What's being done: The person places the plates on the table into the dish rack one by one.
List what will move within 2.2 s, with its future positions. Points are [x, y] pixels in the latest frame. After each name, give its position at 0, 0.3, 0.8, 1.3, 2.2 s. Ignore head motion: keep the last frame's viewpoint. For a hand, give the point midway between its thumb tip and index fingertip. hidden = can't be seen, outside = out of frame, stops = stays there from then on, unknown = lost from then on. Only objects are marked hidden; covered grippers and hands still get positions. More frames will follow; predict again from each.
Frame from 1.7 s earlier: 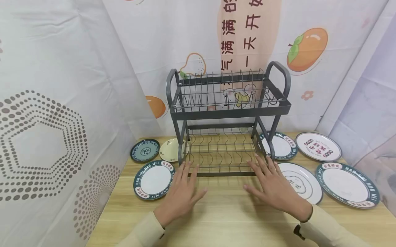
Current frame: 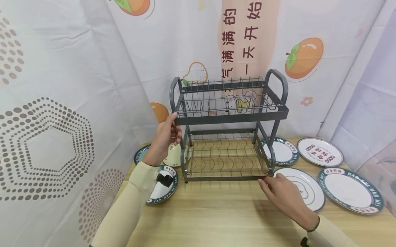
right hand: [264, 188] [263, 187] [274, 184] [290, 185] [316, 180]

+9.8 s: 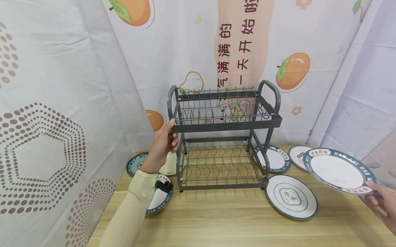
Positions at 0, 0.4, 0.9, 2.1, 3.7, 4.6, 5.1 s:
large white plate with teal lettered rim: [340, 171] [338, 165] [339, 160] [342, 146] [341, 126] [335, 116] [332, 107]
right hand: [370, 192] [367, 183] [369, 176] [374, 163] [376, 143] [364, 125] [360, 113]

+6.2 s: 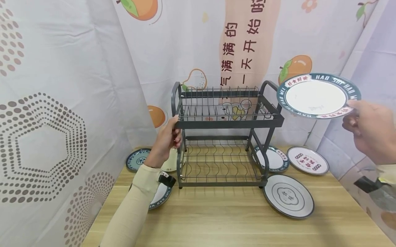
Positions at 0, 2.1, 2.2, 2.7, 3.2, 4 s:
large white plate with teal lettered rim: [319, 95] [288, 78] [286, 79] [278, 78] [270, 83] [266, 86]
right hand: [349, 98] [322, 83] [319, 82] [304, 80] [292, 83] [287, 87]

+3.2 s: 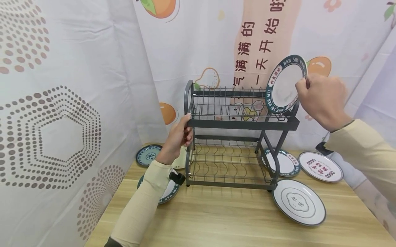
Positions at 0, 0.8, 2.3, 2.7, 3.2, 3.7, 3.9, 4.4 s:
right hand: [311, 86] [305, 90] [302, 90] [297, 94] [309, 100] [321, 117] [324, 122] [333, 134]

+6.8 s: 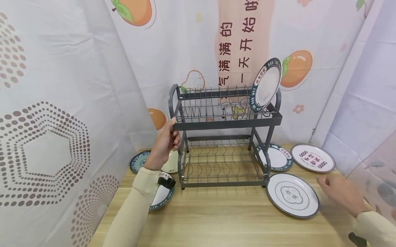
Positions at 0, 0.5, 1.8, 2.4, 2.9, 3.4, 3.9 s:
white plate with flower outline emblem: [293, 196] [293, 196] [292, 196] [298, 194] [304, 188] [308, 184] [309, 182]
right hand: [325, 185] [319, 196] [317, 207] [325, 201] [333, 199] [338, 196] [338, 194]

